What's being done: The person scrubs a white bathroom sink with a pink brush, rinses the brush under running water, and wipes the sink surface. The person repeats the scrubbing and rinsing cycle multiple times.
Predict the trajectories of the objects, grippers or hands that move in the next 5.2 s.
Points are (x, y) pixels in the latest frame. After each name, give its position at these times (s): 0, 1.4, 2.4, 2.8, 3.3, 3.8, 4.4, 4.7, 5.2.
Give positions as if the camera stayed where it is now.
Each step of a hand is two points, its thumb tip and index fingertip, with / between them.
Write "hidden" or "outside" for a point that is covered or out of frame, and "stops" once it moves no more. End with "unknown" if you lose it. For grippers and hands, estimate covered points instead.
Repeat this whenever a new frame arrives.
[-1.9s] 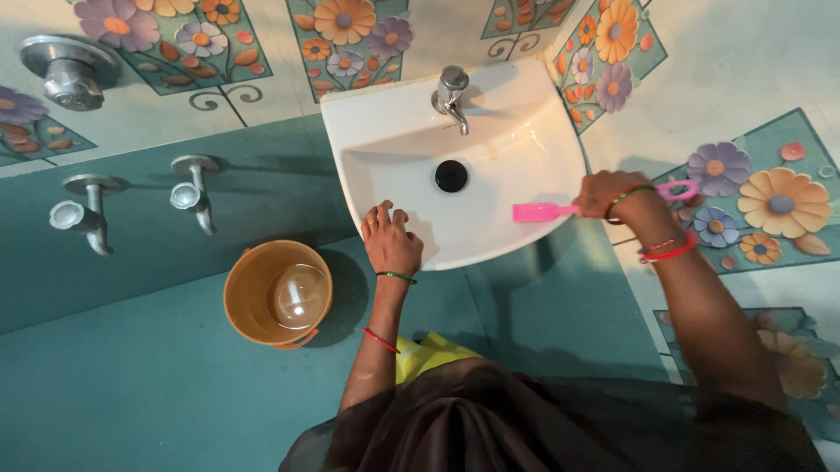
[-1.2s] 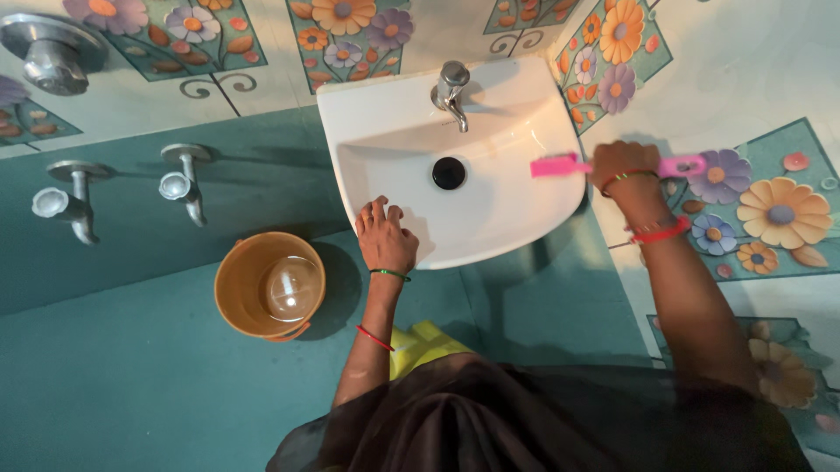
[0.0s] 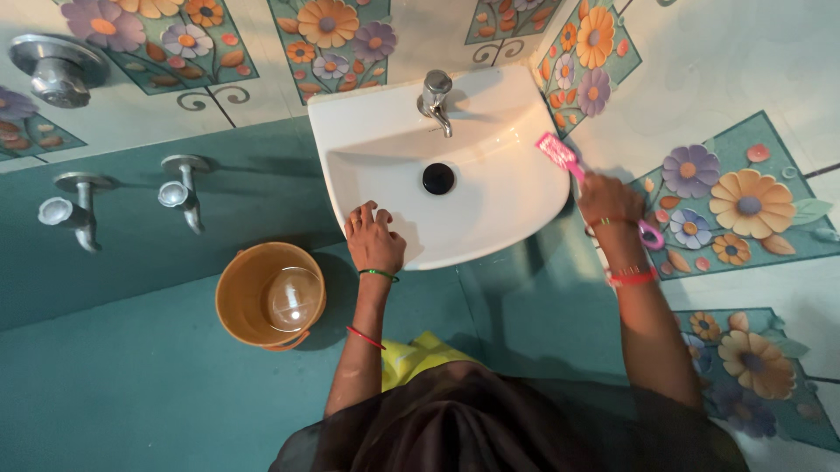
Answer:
pink scrub brush: (595, 187) (401, 307) (330, 267) (307, 198) (302, 152) (349, 211) (327, 187) (373, 181) (415, 186)
left hand: (387, 234)/(388, 222) (398, 319)/(405, 310) (315, 310)/(309, 287) (290, 230)/(289, 213) (284, 177)/(281, 160) (326, 230)/(326, 213) (297, 210)/(304, 188) (348, 193)/(355, 177) (393, 195)/(395, 188)
right hand: (585, 182)/(588, 188) (399, 313)/(398, 293) (459, 224)/(457, 212) (458, 229)/(457, 214) stops

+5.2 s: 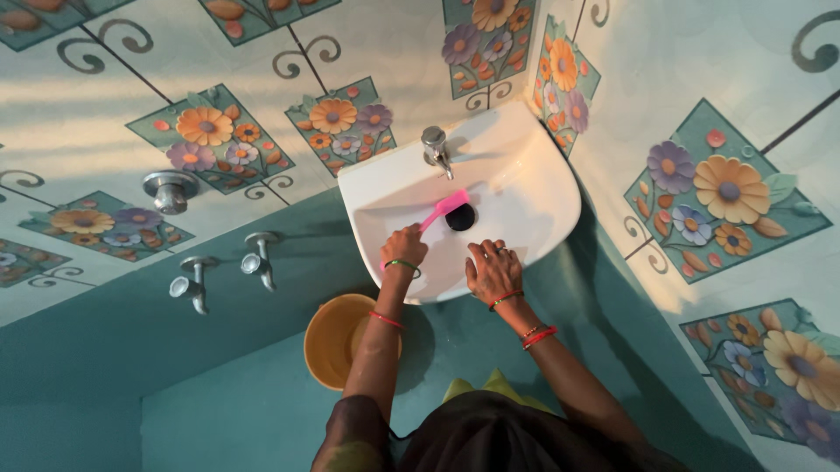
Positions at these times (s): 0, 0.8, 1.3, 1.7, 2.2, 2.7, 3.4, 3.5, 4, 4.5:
pink scrub brush: (424, 226) (402, 259) (412, 253) (434, 261) stops
left hand: (418, 236)/(420, 230) (403, 271)/(398, 265) (413, 265)/(411, 262) (433, 266)/(429, 269) (438, 203)/(445, 204) (463, 173)/(472, 170) (431, 201)/(437, 198) (428, 199)/(433, 198) (418, 208)/(423, 207) (404, 214)/(408, 212)
right hand: (469, 262)/(473, 248) (426, 153)/(434, 134) (436, 159)/(428, 137) (468, 158)/(465, 161) (463, 184)/(459, 186) (500, 144)/(497, 147) (458, 173)/(449, 159) (463, 164)/(456, 153) (480, 190)/(479, 188) (433, 157)/(425, 154)

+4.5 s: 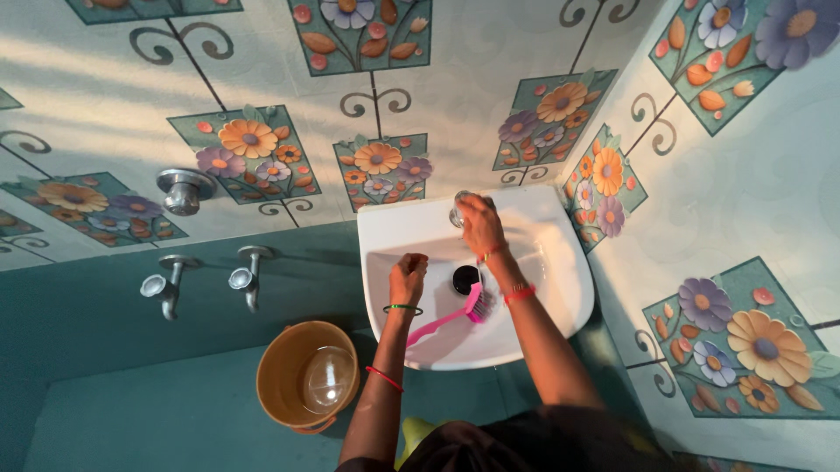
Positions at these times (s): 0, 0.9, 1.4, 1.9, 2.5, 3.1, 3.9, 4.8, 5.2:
left hand: (422, 260)/(425, 259) (433, 255)/(436, 252) (468, 232)/(457, 208) (403, 228)/(388, 209) (383, 269)/(363, 250) (383, 268)/(365, 258) stops
right hand: (466, 214)/(459, 208) (517, 227)/(513, 231) (501, 217)/(510, 198) (501, 218)/(509, 200) (498, 210)/(507, 192) (471, 236)/(469, 239) (480, 239)/(477, 241) (463, 247)/(459, 248) (481, 238)/(475, 237)

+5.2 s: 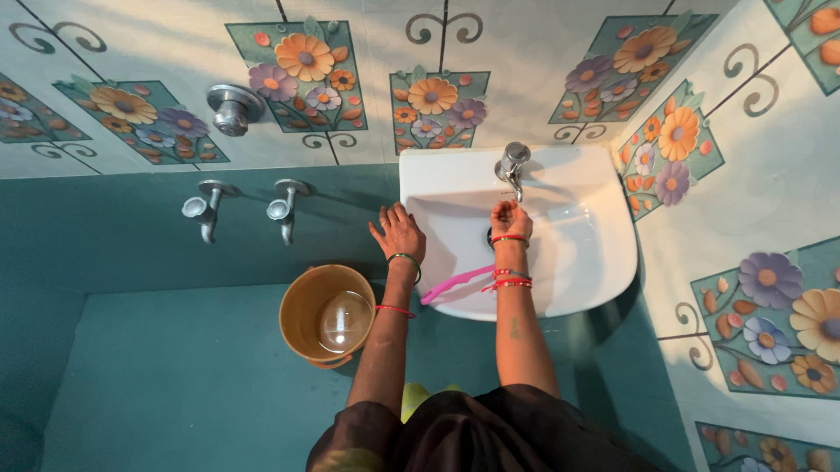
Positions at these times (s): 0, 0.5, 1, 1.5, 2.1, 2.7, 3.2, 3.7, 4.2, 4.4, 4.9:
right hand: (519, 196)/(512, 194) (546, 199)/(543, 198) (556, 200)/(550, 194) (571, 187)/(565, 178) (600, 193)/(597, 196) (528, 201)/(528, 201) (636, 255)/(641, 252) (515, 200)/(511, 203) (539, 214)/(539, 213) (547, 215)/(545, 216) (508, 187)/(521, 191)

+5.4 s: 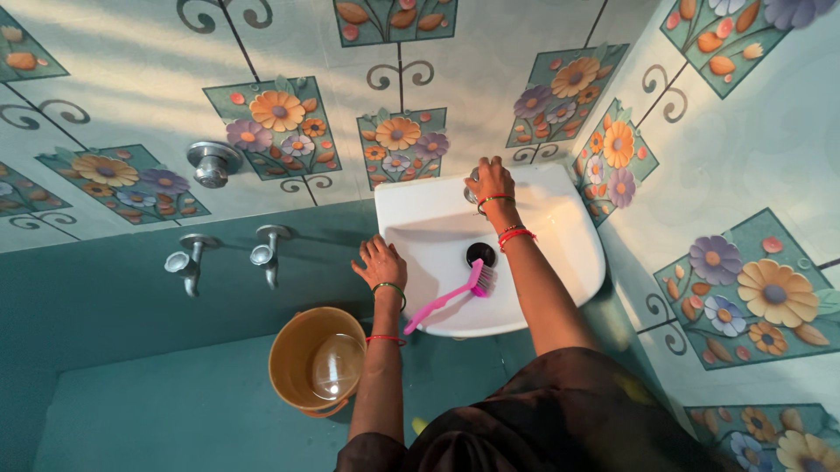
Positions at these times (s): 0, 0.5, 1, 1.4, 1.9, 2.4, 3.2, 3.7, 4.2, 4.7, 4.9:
pink scrub brush: (445, 298) (445, 299) (542, 275) (568, 262) (490, 253) (501, 256) (467, 244) (463, 243) (486, 238) (491, 243) (499, 245)
right hand: (467, 180)/(481, 168) (437, 285)/(445, 295) (540, 286)/(532, 265) (559, 262)/(557, 258) (488, 255)/(488, 259) (491, 256)/(492, 258) (460, 246)/(459, 244) (455, 245)/(455, 245) (478, 241)/(479, 244) (483, 243)/(483, 247) (488, 243)/(489, 247)

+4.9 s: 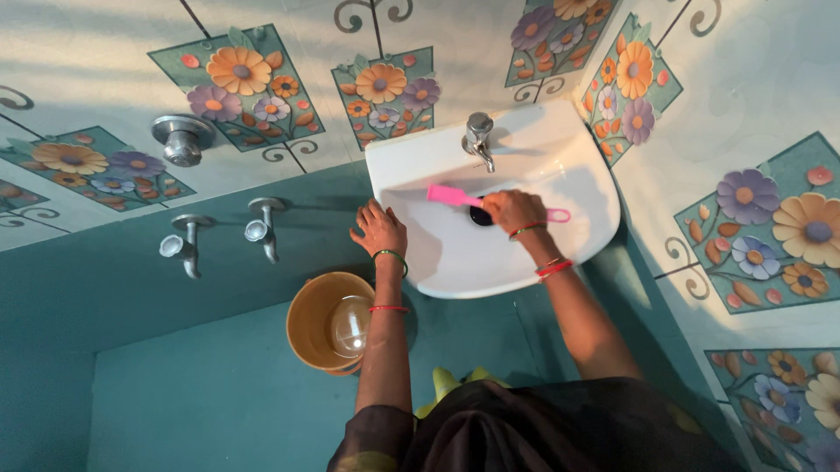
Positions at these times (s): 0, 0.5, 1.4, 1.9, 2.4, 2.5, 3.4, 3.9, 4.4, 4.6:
pink scrub brush: (496, 206) (521, 195) (556, 190) (565, 186) (581, 186) (596, 176) (594, 187) (597, 218) (629, 219) (606, 256)
right hand: (487, 202)/(489, 206) (510, 194)/(509, 197) (544, 187)/(543, 190) (553, 186)/(551, 189) (568, 184)/(567, 187) (580, 176)/(581, 179) (582, 184)/(586, 188) (587, 209)/(590, 211) (615, 214)/(613, 220) (588, 253)/(589, 256)

